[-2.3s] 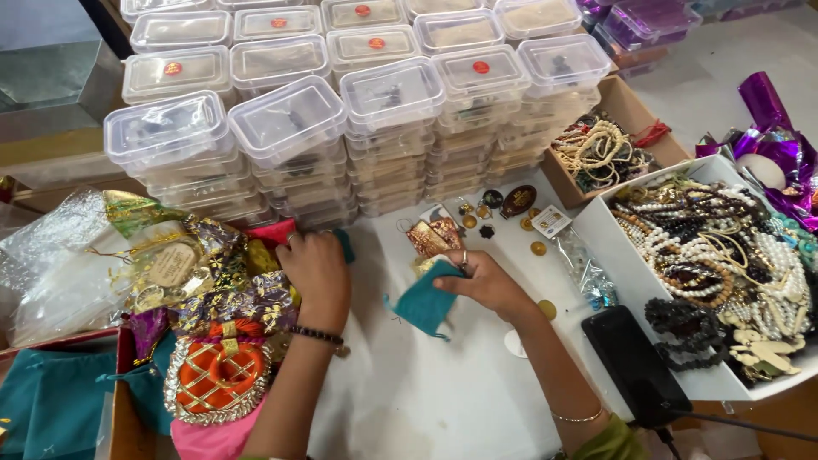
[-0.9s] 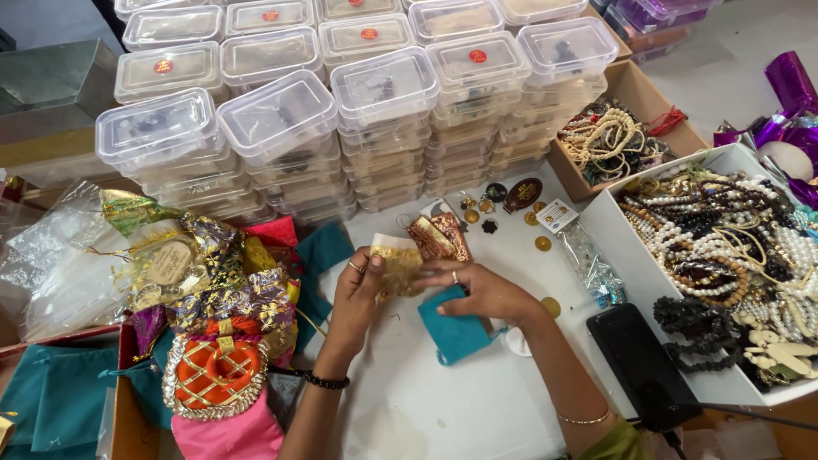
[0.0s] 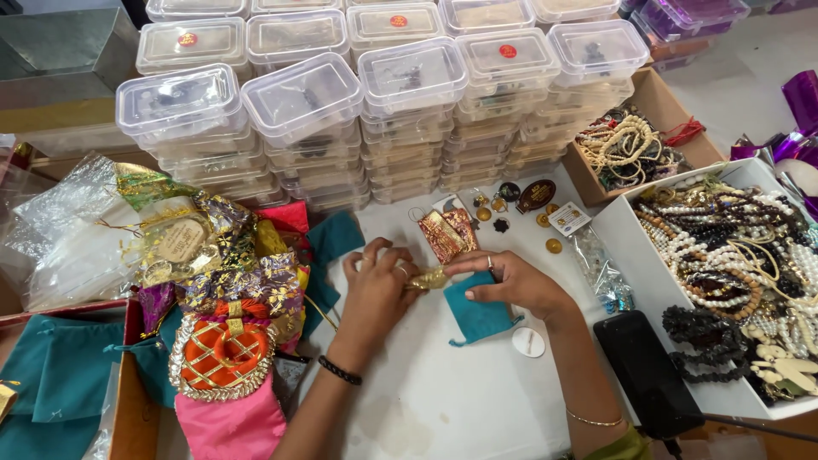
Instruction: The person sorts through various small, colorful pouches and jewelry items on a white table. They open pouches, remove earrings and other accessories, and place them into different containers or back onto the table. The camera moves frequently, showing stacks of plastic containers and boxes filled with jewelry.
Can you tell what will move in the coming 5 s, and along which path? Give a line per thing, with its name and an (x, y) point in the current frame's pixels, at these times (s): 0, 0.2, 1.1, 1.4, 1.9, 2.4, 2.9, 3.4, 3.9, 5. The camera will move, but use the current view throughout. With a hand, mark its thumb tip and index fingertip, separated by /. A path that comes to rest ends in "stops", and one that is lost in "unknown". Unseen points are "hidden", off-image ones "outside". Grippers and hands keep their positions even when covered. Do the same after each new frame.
teal drawstring pouch: (478, 309) (481, 297) (431, 259) (393, 259) (428, 269) (424, 296) (410, 287) stops
gold organza pouch: (427, 279) (387, 251) (353, 243) stops
left hand: (417, 288)/(413, 270) (381, 268)/(371, 259) (421, 286)/(421, 281) (411, 284)/(410, 278) (432, 298)/(429, 287) (433, 311)/(421, 261) (423, 303)/(399, 264) stops
right hand: (469, 301)/(449, 277) (473, 283)/(458, 256) (448, 254)/(463, 225) (423, 289)/(426, 273) (434, 275)/(433, 257) (439, 284)/(434, 276) (565, 239)/(559, 233) (555, 233)/(552, 224) (481, 244)/(482, 237) (499, 205)/(495, 203)

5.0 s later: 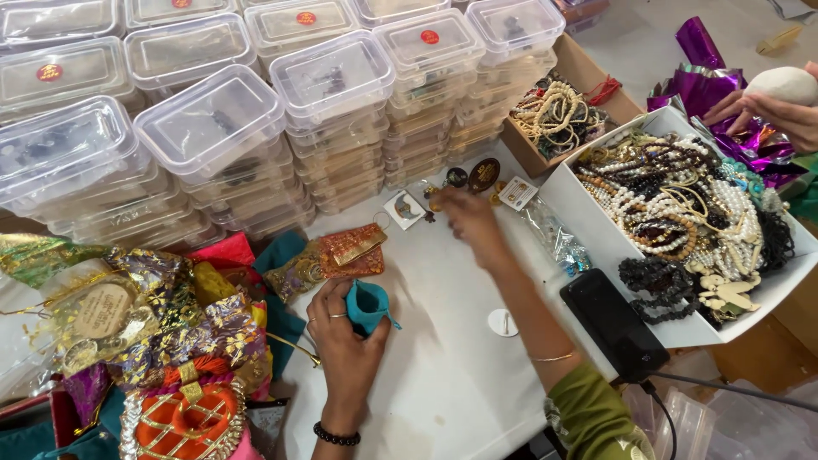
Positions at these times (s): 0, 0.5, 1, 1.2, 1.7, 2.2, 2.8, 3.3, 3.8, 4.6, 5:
brown oval badge: (483, 175) (483, 175) (493, 169) (489, 168) (367, 264) stops
small clear bag of earrings: hidden (433, 191) (433, 191) (433, 191) (427, 195) (380, 274) (390, 280) (416, 283) (379, 290) hidden hidden
right hand: (441, 201)/(436, 199) (443, 209)/(448, 193) (480, 194)/(502, 197) (484, 183)/(494, 184) (423, 201)/(440, 194) (400, 276)/(406, 271) (407, 283)/(415, 275) (420, 288)/(422, 262) (398, 299)/(396, 283) (387, 314)/(382, 297) (459, 209)/(462, 201)

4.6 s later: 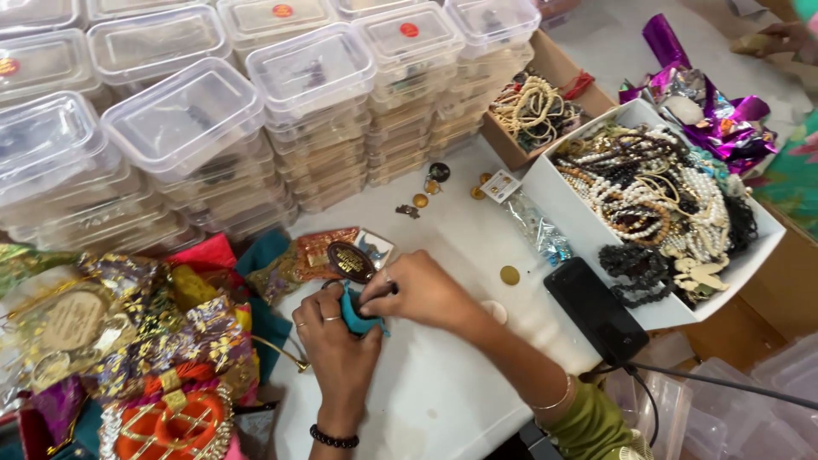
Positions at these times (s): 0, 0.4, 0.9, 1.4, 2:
right hand: (373, 312)/(366, 296) (441, 203)/(443, 195) (475, 193)/(478, 183) (485, 176)/(490, 170) (435, 195)/(429, 188)

